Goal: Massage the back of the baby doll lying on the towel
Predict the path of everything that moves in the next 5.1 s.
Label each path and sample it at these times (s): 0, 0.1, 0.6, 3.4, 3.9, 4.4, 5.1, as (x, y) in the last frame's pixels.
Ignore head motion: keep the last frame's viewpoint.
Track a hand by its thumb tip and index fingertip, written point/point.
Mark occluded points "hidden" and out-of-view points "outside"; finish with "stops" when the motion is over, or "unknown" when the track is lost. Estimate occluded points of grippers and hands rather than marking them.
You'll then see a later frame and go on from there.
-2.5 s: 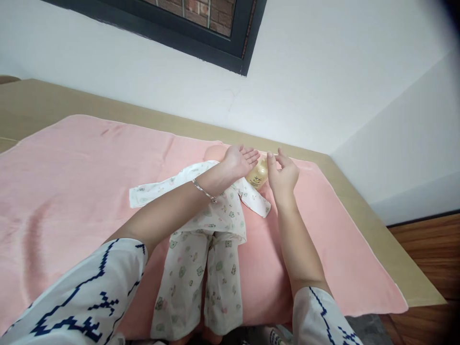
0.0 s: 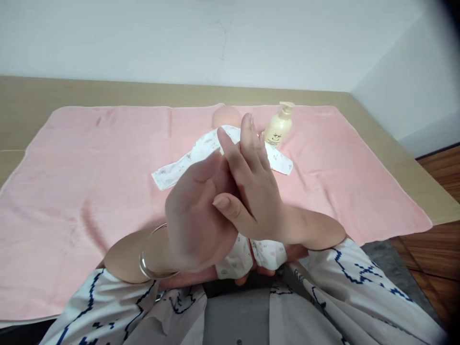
left hand: (208, 148)/(253, 126) (214, 142)/(262, 130) (220, 128)/(248, 119) unknown
right hand: (201, 198)/(217, 125) (203, 201)/(222, 126) (218, 186)/(215, 146) unknown

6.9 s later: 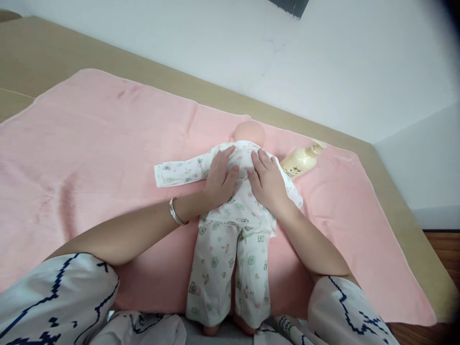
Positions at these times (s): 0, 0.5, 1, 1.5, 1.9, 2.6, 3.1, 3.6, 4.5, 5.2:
left hand: (237, 166)/(237, 149) (238, 168)/(243, 153) (242, 171)/(239, 151) (240, 163)/(239, 150) (246, 174)/(246, 160) (243, 169)/(244, 158) (242, 166)/(243, 154) (244, 173)/(244, 158) (242, 170)/(243, 154) (244, 173)/(245, 157)
right hand: (248, 171)/(248, 154) (241, 179)/(237, 162) (249, 171)/(255, 155) (247, 178)/(252, 163) (251, 167)/(255, 153) (254, 174)/(255, 162) (251, 171)/(254, 156) (251, 171)/(253, 151) (251, 172)/(253, 158) (251, 172)/(251, 157)

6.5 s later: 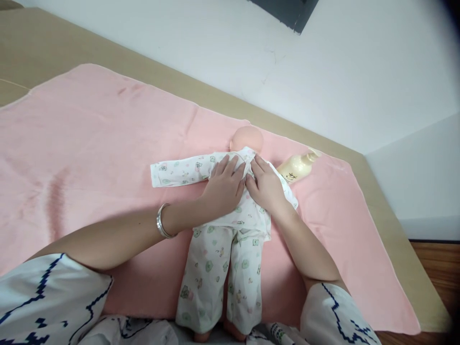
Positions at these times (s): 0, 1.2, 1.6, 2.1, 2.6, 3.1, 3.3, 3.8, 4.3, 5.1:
right hand: (248, 175)/(247, 159) (252, 179)/(249, 165) (254, 177)/(250, 162) (255, 173)/(251, 160) (252, 173)/(249, 158) (252, 173)/(250, 158) (252, 173)/(249, 158) (249, 181)/(250, 164) (255, 168)/(247, 158) (251, 175)/(245, 161)

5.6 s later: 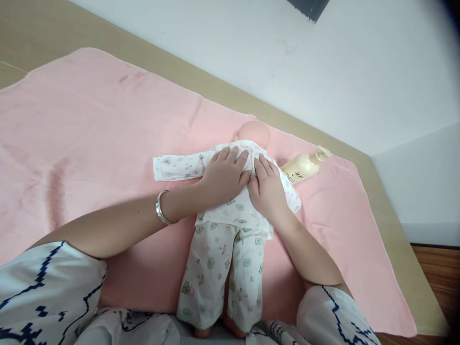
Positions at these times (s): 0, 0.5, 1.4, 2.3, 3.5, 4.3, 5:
left hand: (247, 171)/(247, 152) (247, 175)/(250, 159) (246, 175)/(251, 160) (245, 175)/(250, 160) (260, 182)/(265, 161) (317, 114)/(318, 130) (272, 112)/(288, 124)
right hand: (252, 176)/(250, 158) (252, 175)/(250, 160) (262, 169)/(254, 159) (266, 170)/(278, 142) (281, 166)/(280, 145) (313, 144)/(313, 136) (302, 147)/(311, 137)

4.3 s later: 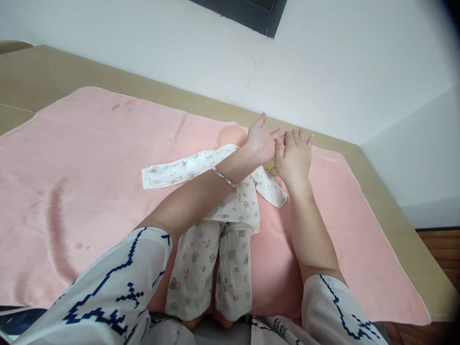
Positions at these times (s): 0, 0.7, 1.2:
left hand: (276, 112)/(287, 126) (232, 115)/(253, 124) (227, 155)/(246, 164)
right hand: (280, 138)/(283, 132) (273, 143)/(282, 133) (260, 158)/(260, 138)

